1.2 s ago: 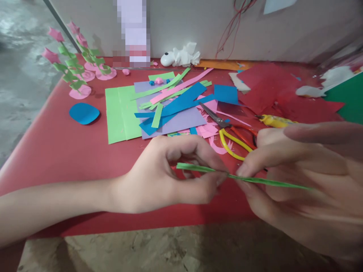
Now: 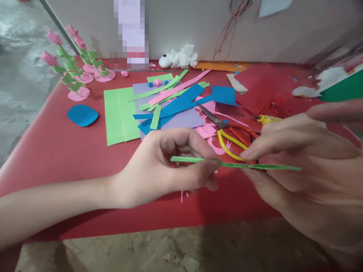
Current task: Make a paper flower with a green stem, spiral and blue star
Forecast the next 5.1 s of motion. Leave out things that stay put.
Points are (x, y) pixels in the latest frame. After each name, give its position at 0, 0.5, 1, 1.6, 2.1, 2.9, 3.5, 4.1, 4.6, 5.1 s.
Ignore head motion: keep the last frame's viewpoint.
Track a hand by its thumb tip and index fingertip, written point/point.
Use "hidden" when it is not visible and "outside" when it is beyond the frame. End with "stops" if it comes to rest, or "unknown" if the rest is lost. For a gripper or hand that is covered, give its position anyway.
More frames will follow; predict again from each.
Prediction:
folded green paper stem: (235, 165) (234, 163) (235, 160) (236, 156) (234, 156) (233, 151) (227, 151) (200, 161) (193, 177) (188, 174)
left hand: (220, 166)/(208, 169) (217, 163)/(209, 165) (215, 159)/(209, 163) (214, 159)/(212, 165) (216, 155)/(213, 161) (215, 149)/(210, 158) (216, 151)/(211, 158) (233, 180)/(233, 173) (222, 184)/(220, 190) (215, 179)/(207, 187)

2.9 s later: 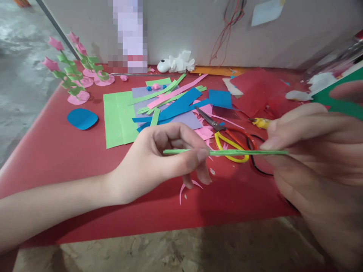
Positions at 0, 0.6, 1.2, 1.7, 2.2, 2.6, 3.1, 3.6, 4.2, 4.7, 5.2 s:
folded green paper stem: (226, 153) (221, 153) (196, 163) (189, 178) (185, 175) (186, 171) (187, 163) (184, 156) (189, 154) (188, 160) (196, 154)
left hand: (209, 151)/(205, 160) (210, 153)/(205, 159) (226, 180)/(226, 174) (217, 184)/(214, 190) (211, 180)/(202, 187) (215, 179)/(207, 180) (210, 173)/(206, 175) (209, 166)/(201, 170) (211, 164)/(210, 165) (209, 165)/(203, 172) (210, 163)/(211, 164)

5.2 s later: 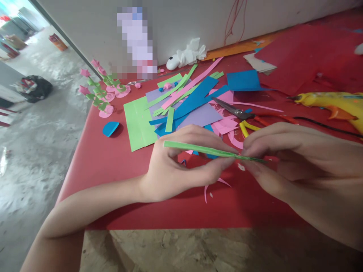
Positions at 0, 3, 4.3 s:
folded green paper stem: (216, 152) (249, 128) (228, 143)
left hand: (233, 161)/(234, 162) (227, 152)/(227, 139) (213, 150)/(218, 158)
right hand: (240, 159)/(246, 159) (275, 119)/(277, 116) (245, 130)/(245, 134)

